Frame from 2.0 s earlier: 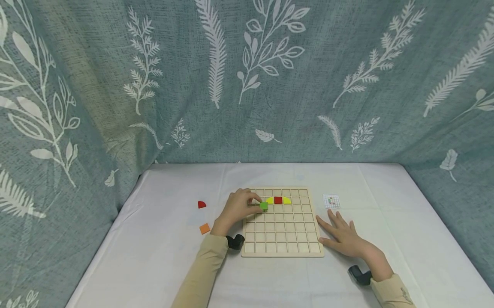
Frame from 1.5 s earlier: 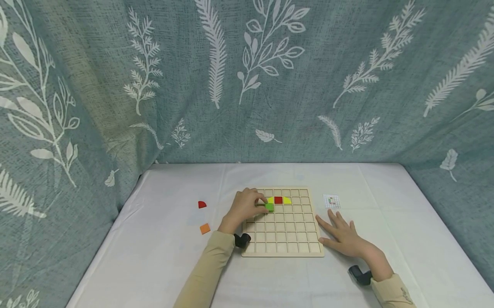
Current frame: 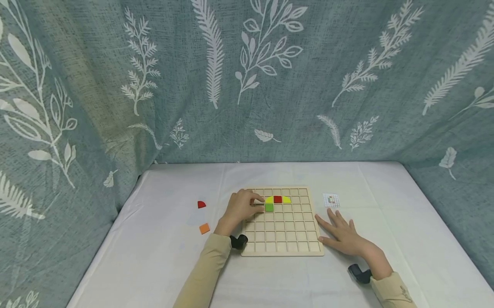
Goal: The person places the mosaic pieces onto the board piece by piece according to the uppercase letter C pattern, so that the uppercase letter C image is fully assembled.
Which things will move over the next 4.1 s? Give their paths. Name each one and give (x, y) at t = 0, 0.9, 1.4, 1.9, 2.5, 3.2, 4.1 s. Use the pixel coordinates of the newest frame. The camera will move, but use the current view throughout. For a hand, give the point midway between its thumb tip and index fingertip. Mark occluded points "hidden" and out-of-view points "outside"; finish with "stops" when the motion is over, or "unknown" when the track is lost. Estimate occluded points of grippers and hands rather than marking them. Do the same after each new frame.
green square tile: hidden hidden (231, 220) (231, 217) (231, 218) (236, 214) (252, 214)
left hand: (255, 203) (241, 205) (230, 209) (223, 213) (220, 215) (225, 213) (241, 213)

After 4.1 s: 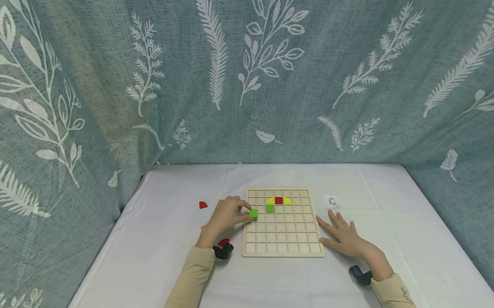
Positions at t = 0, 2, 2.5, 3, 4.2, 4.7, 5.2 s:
green square tile: (253, 214) (271, 217) stops
left hand: (243, 213) (259, 216) (253, 213) (244, 211) (210, 210) (199, 207) (194, 203)

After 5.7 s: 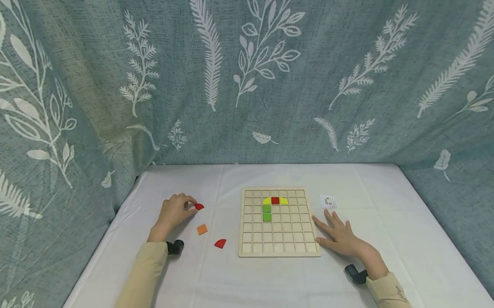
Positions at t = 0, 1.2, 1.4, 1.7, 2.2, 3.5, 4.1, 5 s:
red quarter-circle tile: (199, 206) (220, 207) (224, 208) (230, 210) (237, 213) (259, 221) (261, 224) (262, 225)
left hand: (189, 206) (210, 207) (214, 208) (219, 210) (226, 213) (248, 220) stops

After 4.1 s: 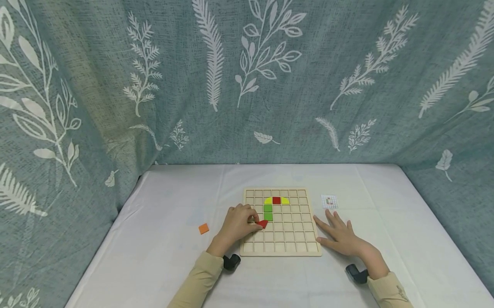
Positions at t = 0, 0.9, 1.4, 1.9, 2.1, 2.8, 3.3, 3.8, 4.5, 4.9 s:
left hand: (250, 224) (252, 221) (255, 223) (259, 226) (260, 228) (260, 225) (259, 225) (256, 223) (236, 222) (223, 223)

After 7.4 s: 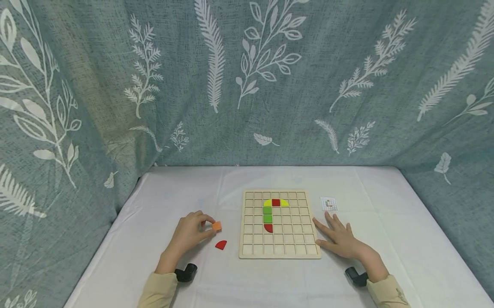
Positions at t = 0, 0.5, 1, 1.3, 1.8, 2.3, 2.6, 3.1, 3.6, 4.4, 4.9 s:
orange square tile: (217, 226) (229, 226) (240, 227) (247, 226) (260, 226) (271, 227) (276, 227) stops
left hand: (207, 226) (218, 226) (231, 226) (237, 225) (250, 225) (261, 226) (265, 226) (267, 226) (267, 227) (256, 228) (244, 229)

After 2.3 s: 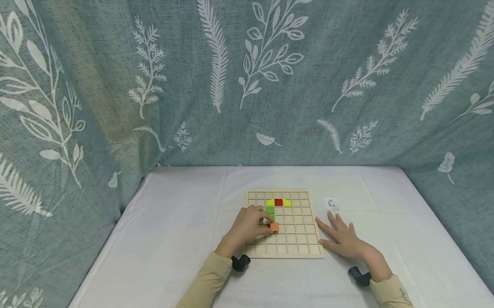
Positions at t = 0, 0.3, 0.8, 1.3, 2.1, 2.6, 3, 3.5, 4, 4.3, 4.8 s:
left hand: (263, 226) (267, 226) (270, 226) (270, 226) (259, 227) (247, 229) (236, 231) (223, 238) (216, 242) (215, 242) (221, 239)

